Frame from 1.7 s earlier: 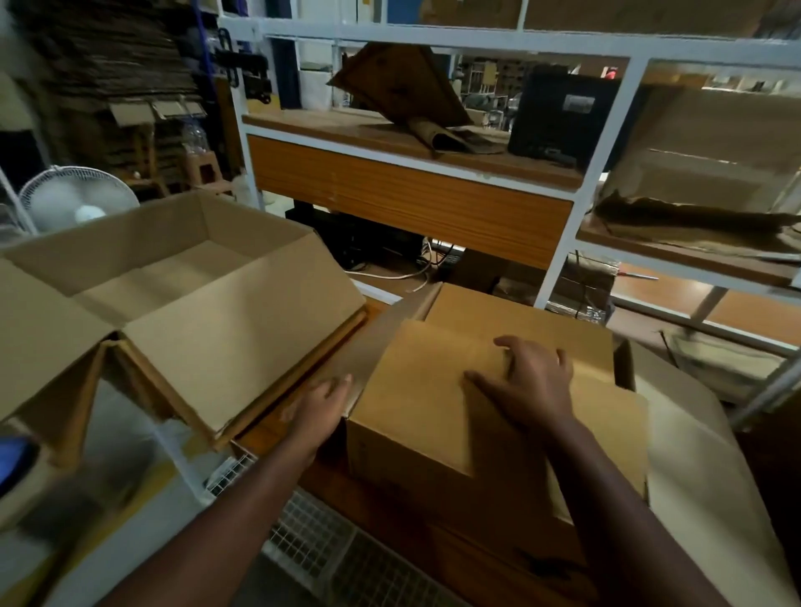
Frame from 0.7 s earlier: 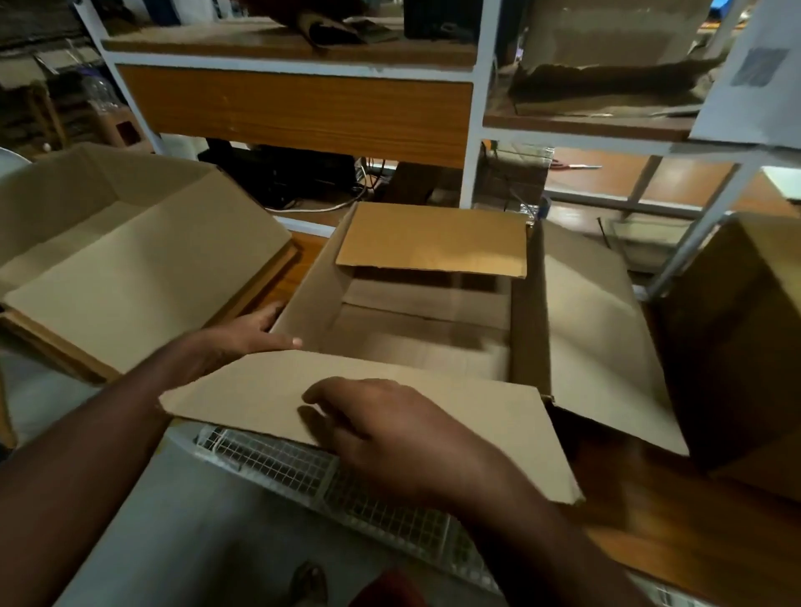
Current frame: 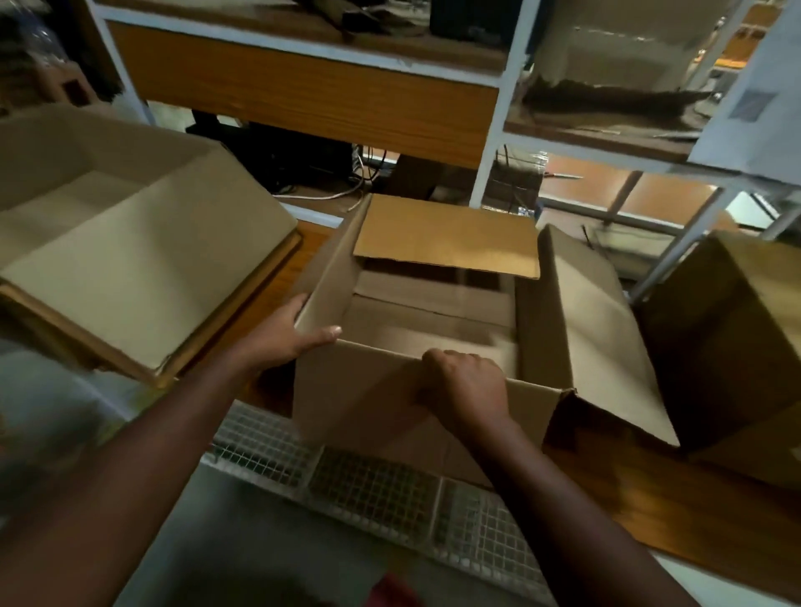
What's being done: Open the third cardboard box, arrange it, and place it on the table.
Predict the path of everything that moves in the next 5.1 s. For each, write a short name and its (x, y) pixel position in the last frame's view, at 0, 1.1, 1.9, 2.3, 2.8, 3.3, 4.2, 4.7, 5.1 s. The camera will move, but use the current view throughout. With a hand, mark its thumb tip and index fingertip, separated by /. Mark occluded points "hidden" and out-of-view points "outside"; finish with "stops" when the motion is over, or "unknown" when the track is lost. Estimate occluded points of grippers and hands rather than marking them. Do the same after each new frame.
large brown cardboard box: (432, 332) (421, 346) (421, 347) (408, 352) (394, 354) (382, 372) (340, 371) (317, 286) (251, 216)
left hand: (345, 330)/(316, 295) (279, 303)/(276, 290) (231, 321)/(232, 309) (208, 338)/(208, 325) (192, 351)/(195, 338) (192, 347)/(206, 333) (234, 295)/(241, 280) (159, 180)/(166, 163) outside
right hand: (412, 389)/(426, 368) (474, 200)/(482, 196) (500, 206)/(534, 171) (496, 214)/(514, 180) (488, 235)/(501, 196) (501, 234)/(504, 245) (445, 352)/(464, 320) (476, 283)/(482, 223) unknown

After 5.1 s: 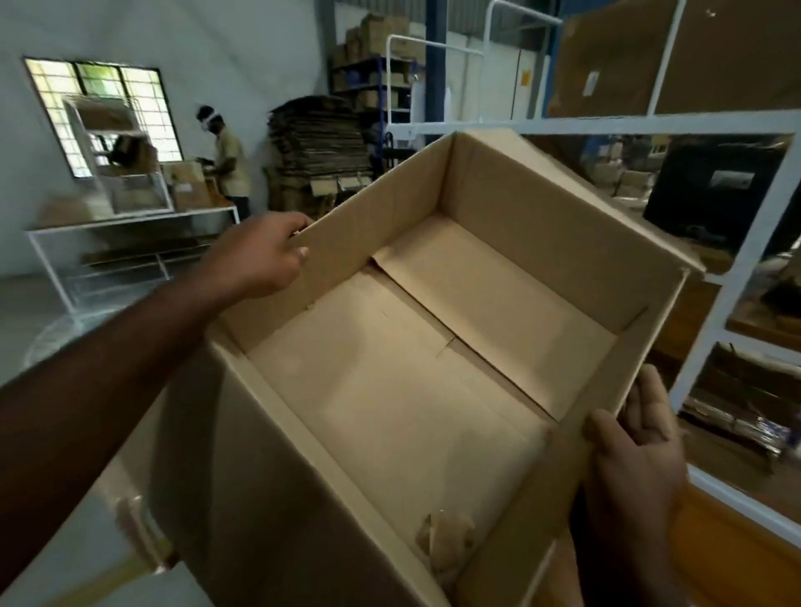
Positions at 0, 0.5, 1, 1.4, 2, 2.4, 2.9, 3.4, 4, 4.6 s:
large brown cardboard box: (419, 363) (299, 293) (272, 260) (283, 255) (265, 290) (270, 291) (268, 285) (264, 283) (252, 273) (257, 276)
left hand: (308, 249)/(317, 231) (206, 185)/(209, 168) (219, 177)/(224, 167) (244, 190)/(252, 182) (260, 227)/(267, 230) (263, 248)/(268, 244) (259, 232)/(269, 231) (259, 234)/(268, 233) (245, 227)/(260, 223) (244, 232)/(258, 227)

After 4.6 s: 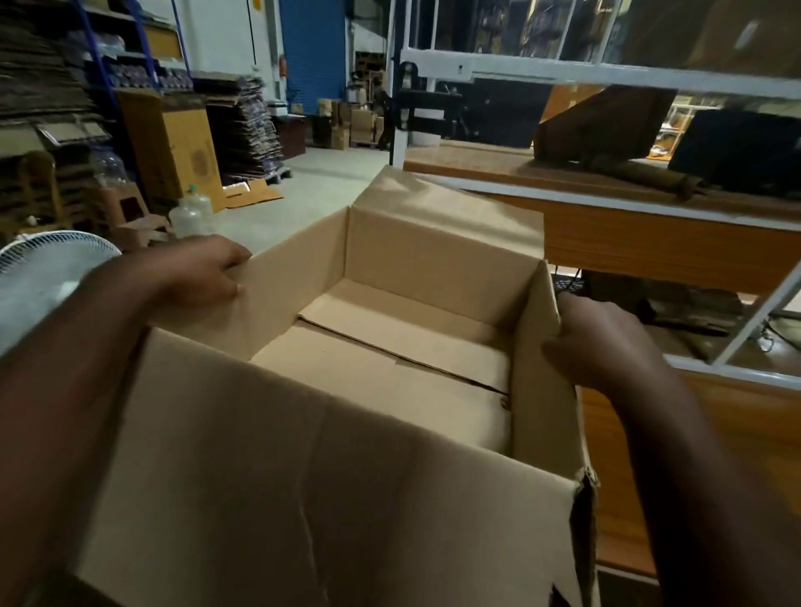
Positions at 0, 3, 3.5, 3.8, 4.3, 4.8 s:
large brown cardboard box: (382, 369) (350, 399) (354, 382) (352, 382) (376, 347) (362, 369)
right hand: (551, 342)/(551, 328) (350, 455)/(363, 351) (356, 389)/(408, 377) (360, 384)/(419, 379) (387, 382)/(459, 366) (339, 408)/(403, 381)

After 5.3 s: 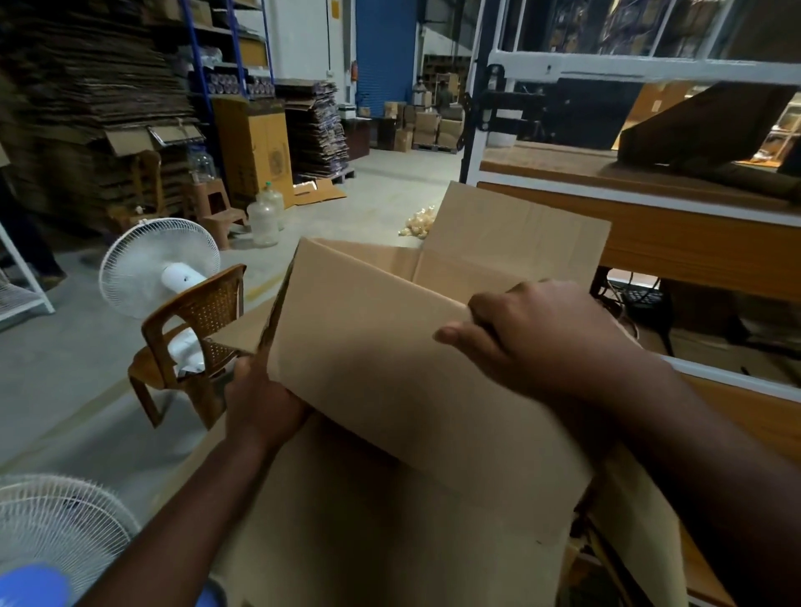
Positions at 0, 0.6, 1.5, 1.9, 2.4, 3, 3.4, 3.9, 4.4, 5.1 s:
large brown cardboard box: (438, 344) (439, 364) (437, 351) (446, 335) (452, 353) (441, 353) (437, 360) (449, 339) (447, 340) (445, 354)
left hand: (319, 373)/(296, 359) (192, 292)/(202, 291) (303, 259)/(318, 241) (306, 247)/(311, 231) (326, 269)/(332, 268) (296, 275)/(297, 241) (327, 278)/(326, 298) (320, 280)/(322, 285) (297, 277)/(303, 277) (299, 296)/(299, 312)
right hand: (438, 326)/(478, 333) (564, 321)/(586, 306) (641, 327)/(644, 345) (640, 289)/(639, 311) (648, 315)/(649, 333) (697, 379)/(672, 399) (719, 406)/(683, 413) (714, 371)/(672, 359) (655, 363)/(636, 362) (659, 372)/(622, 374)

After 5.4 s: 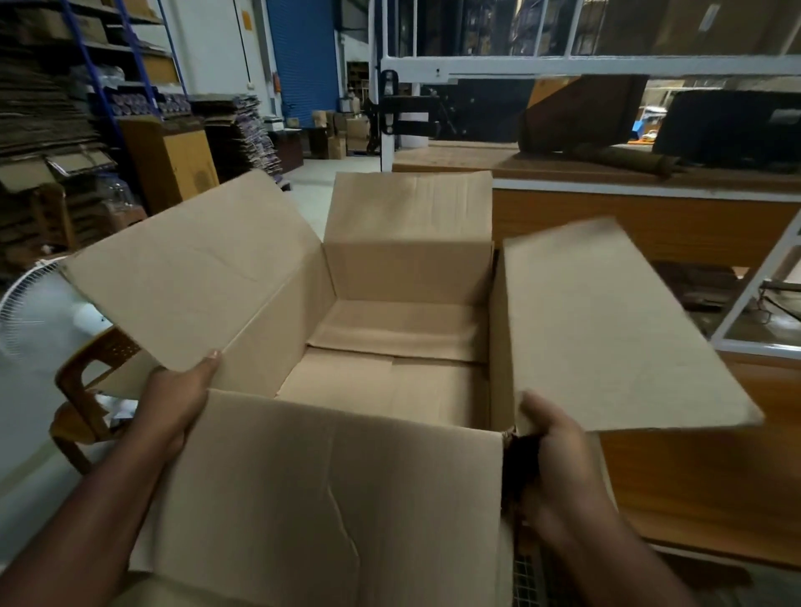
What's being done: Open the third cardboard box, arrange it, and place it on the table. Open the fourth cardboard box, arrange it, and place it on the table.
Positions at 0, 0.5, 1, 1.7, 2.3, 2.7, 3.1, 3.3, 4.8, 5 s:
large brown cardboard box: (376, 369) (386, 387) (387, 387) (388, 398) (387, 398) (487, 362) stops
left hand: (218, 344)/(204, 362) (214, 353)/(138, 321) (232, 379)/(176, 353) (249, 377)/(218, 372) (278, 383)/(252, 363) (569, 406)/(572, 387) (791, 459)/(799, 447) outside outside outside
right hand: (524, 390)/(495, 413) (597, 413)/(739, 416) (585, 443)/(658, 471) (506, 424)/(535, 394) (530, 430)/(540, 400) (688, 461)/(649, 442) outside outside outside outside

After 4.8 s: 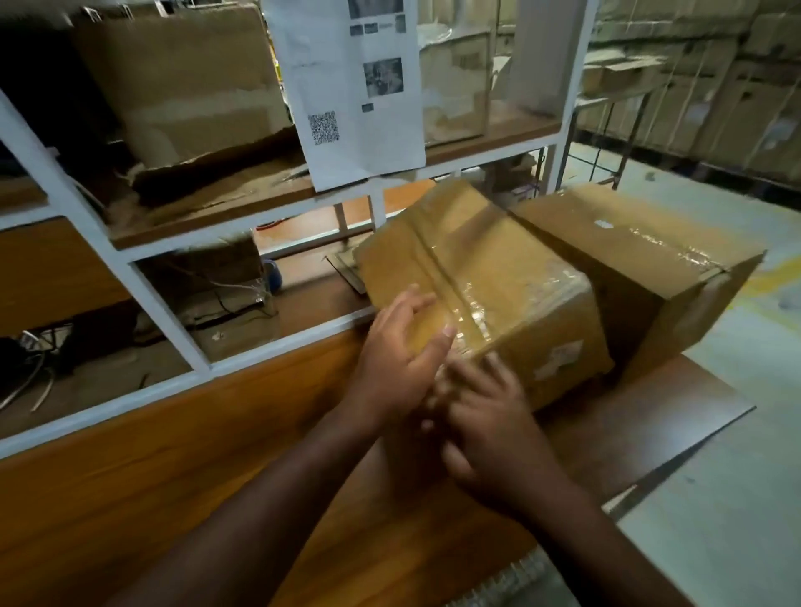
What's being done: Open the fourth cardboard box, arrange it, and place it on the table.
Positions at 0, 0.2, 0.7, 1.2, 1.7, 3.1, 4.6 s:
small taped yellow-brown cardboard box: (482, 307) (451, 317) (355, 335) (143, 408) outside (128, 457) outside
left hand: (452, 326)/(432, 290) (455, 306)/(408, 236) (313, 388)/(307, 354) (102, 442)/(121, 406) (72, 468)/outside (123, 499)/(113, 454) outside
right hand: (437, 444)/(417, 409) (502, 420)/(487, 398) (464, 362)/(473, 326) (234, 400)/(266, 368) (72, 396)/(57, 382) (141, 559)/(108, 524) (230, 472)/(193, 446)

